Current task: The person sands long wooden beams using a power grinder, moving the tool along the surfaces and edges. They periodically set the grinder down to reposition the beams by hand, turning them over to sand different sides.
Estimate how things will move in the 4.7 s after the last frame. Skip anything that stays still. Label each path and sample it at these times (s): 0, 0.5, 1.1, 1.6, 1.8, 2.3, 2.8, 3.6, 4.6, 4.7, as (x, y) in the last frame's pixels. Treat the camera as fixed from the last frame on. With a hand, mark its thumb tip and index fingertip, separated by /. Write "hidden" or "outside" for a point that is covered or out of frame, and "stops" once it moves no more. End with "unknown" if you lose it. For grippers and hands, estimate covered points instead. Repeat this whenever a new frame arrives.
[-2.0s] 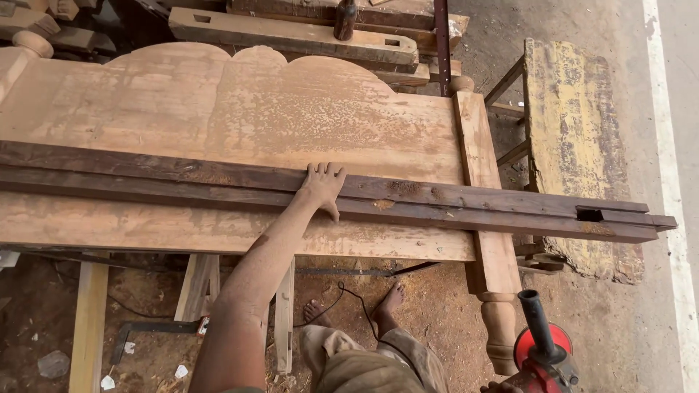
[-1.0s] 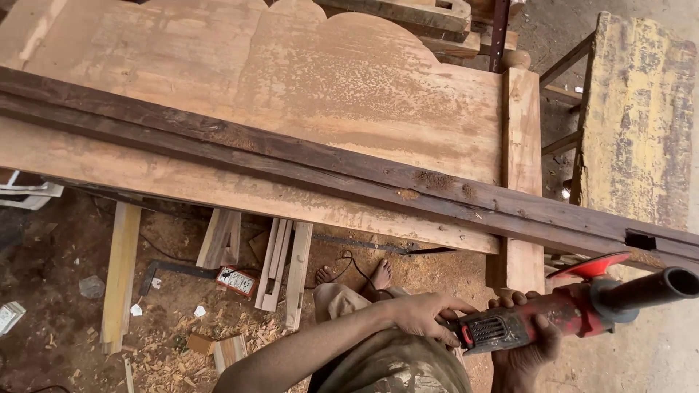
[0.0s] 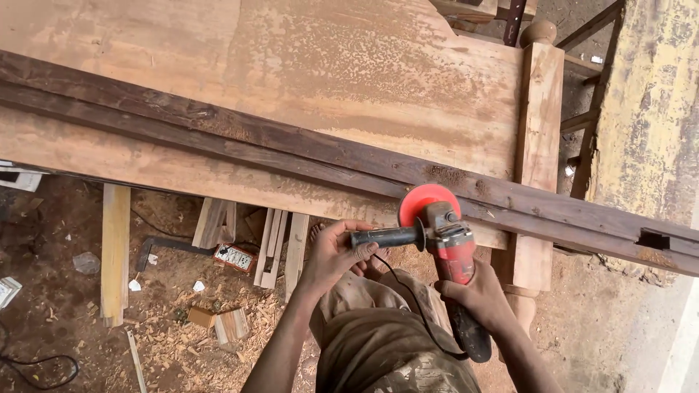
red angle grinder with sanding disc: (452, 251) (432, 238) (436, 244) (436, 244) (440, 247) (454, 243) (432, 245) (426, 236) (419, 240) (442, 246)
left hand: (372, 243)/(373, 222) (377, 230)/(365, 229) (383, 228)/(372, 230) (385, 232)/(375, 232) (386, 235)/(374, 233) (401, 223)/(390, 224) (382, 225)/(372, 228) (375, 230)/(367, 232) (367, 223)/(357, 226) (388, 223)/(376, 225)
right hand: (443, 283)/(451, 272) (422, 269)/(432, 264) (427, 273)/(437, 273) (428, 276)/(436, 273) (428, 276)/(438, 275) (439, 273)/(445, 271) (423, 274)/(428, 266) (416, 263)/(425, 265) (431, 292)/(440, 260) (445, 299)/(457, 268)

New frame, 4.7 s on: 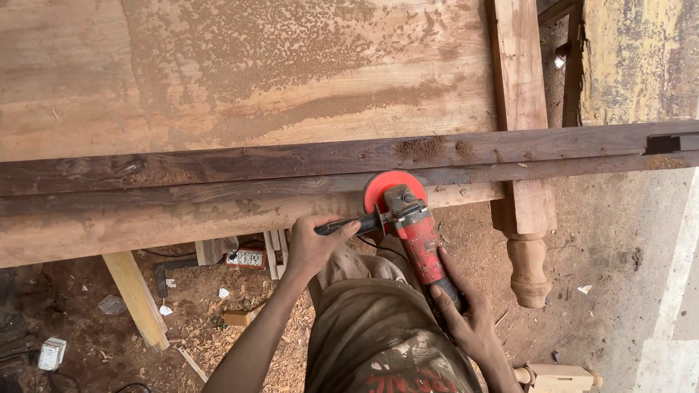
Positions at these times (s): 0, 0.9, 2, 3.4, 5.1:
red angle grinder with sanding disc: (417, 234) (415, 236) (419, 239) (338, 185) (308, 215)
left hand: (354, 227)/(345, 227) (356, 228)/(347, 228) (362, 234)/(352, 234) (285, 204)/(278, 219) (310, 246)/(308, 245)
right hand: (431, 292)/(438, 252) (432, 289)/(443, 248) (441, 296)/(449, 257) (372, 228)/(366, 175) unknown

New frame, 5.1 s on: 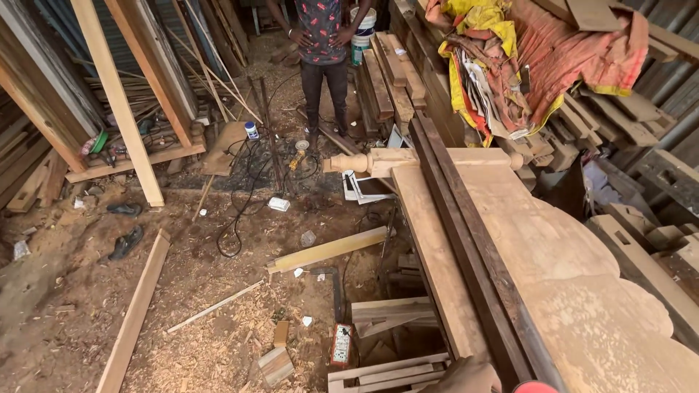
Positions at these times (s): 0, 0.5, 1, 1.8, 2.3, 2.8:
red angle grinder with sanding disc: (535, 389) (557, 381) outside outside outside (560, 376)
left hand: outside (523, 392)/(513, 386) (539, 387)/(501, 373) (570, 376)/(532, 369) outside (535, 346)/(495, 334)

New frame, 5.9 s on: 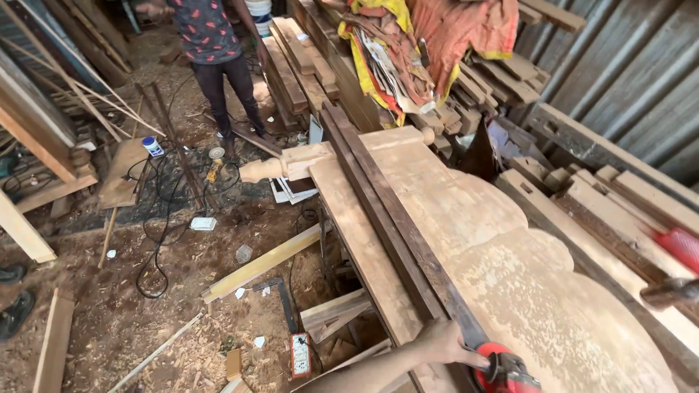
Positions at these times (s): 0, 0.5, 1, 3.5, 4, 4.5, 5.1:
red angle grinder with sanding disc: (513, 378) outside outside hidden hidden outside outside

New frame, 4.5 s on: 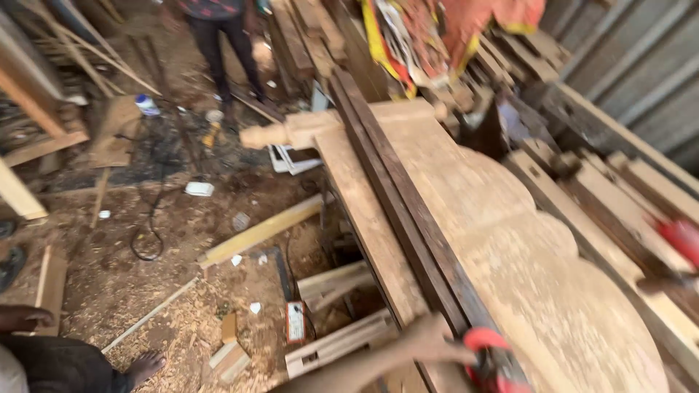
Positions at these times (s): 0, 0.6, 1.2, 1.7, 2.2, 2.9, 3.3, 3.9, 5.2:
red angle grinder with sanding disc: (503, 371) outside outside (538, 347) outside outside outside outside outside
left hand: (468, 347)/(434, 337) outside outside (507, 321)/(482, 323) outside outside outside outside outside
right hand: (491, 373)/(490, 369) outside outside (542, 365)/(548, 378) outside outside outside outside outside

